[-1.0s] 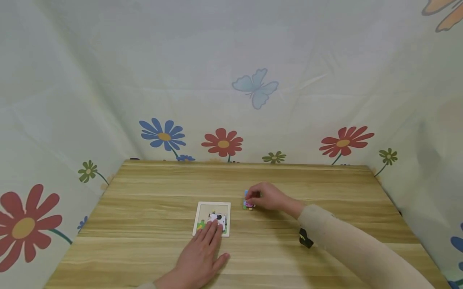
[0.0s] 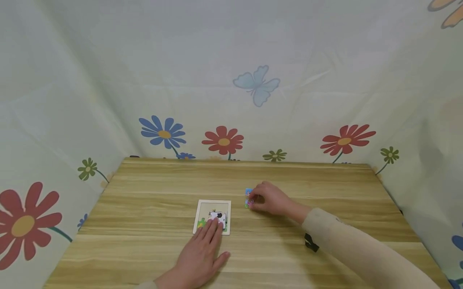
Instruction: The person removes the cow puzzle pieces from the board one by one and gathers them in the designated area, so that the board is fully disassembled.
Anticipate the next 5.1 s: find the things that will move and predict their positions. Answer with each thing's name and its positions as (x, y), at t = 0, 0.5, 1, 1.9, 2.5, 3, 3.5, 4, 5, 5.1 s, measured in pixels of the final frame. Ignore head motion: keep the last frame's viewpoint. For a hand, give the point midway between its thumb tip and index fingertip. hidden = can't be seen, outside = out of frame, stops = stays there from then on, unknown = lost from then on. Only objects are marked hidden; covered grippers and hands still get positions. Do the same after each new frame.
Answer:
right hand: (245, 202) (245, 202) (244, 202) (245, 203) (241, 201) (218, 201) (211, 207) stops

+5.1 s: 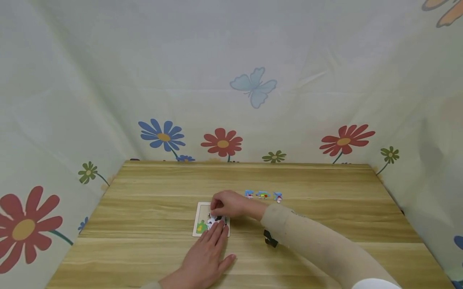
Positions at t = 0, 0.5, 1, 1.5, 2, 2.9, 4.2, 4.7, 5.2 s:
white cow body puzzle piece: (212, 218) (212, 217) (214, 210) (230, 205) (249, 204) (262, 206) stops
right hand: (208, 210) (209, 208) (211, 200) (227, 195) (245, 194) (257, 197) (256, 206) stops

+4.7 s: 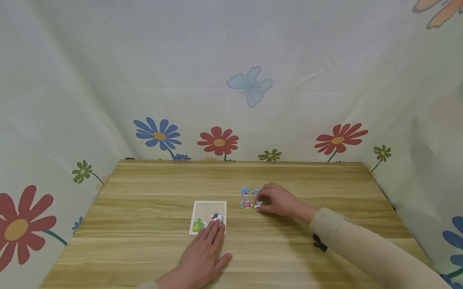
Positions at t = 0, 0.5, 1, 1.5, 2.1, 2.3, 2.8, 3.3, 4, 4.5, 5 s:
right hand: (253, 204) (253, 204) (251, 203) (236, 200) (215, 204) (212, 207) (214, 208) (214, 209) (214, 212) (213, 212) (217, 207)

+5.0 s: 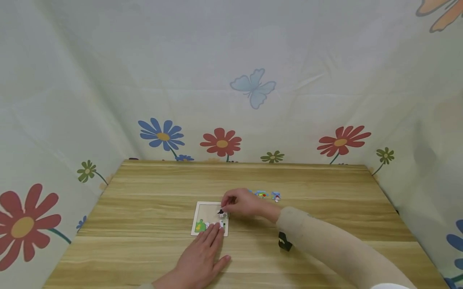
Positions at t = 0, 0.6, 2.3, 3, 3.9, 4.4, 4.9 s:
black-spotted cow puzzle piece: (222, 214) (249, 206) (274, 206) stops
right hand: (219, 207) (245, 199) (269, 200) (271, 205) (271, 205) (271, 202) (264, 189)

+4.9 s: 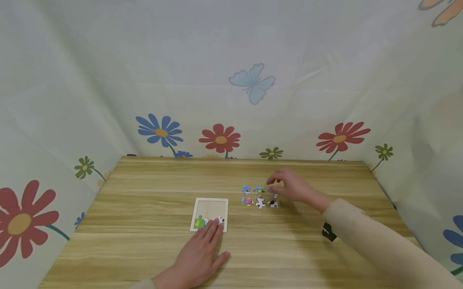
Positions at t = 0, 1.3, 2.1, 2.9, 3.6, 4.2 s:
right hand: (263, 186) (204, 206) (199, 211) (197, 214) stops

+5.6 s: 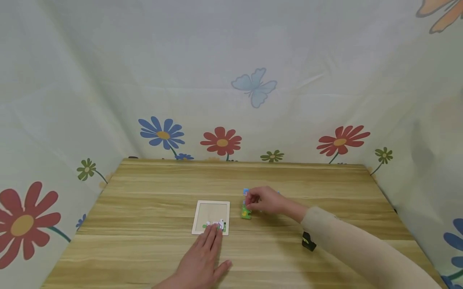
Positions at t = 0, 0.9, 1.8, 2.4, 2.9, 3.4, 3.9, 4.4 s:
right hand: (243, 205) (244, 209) (245, 216) (244, 216) (246, 201) (229, 201) (214, 204) (212, 209)

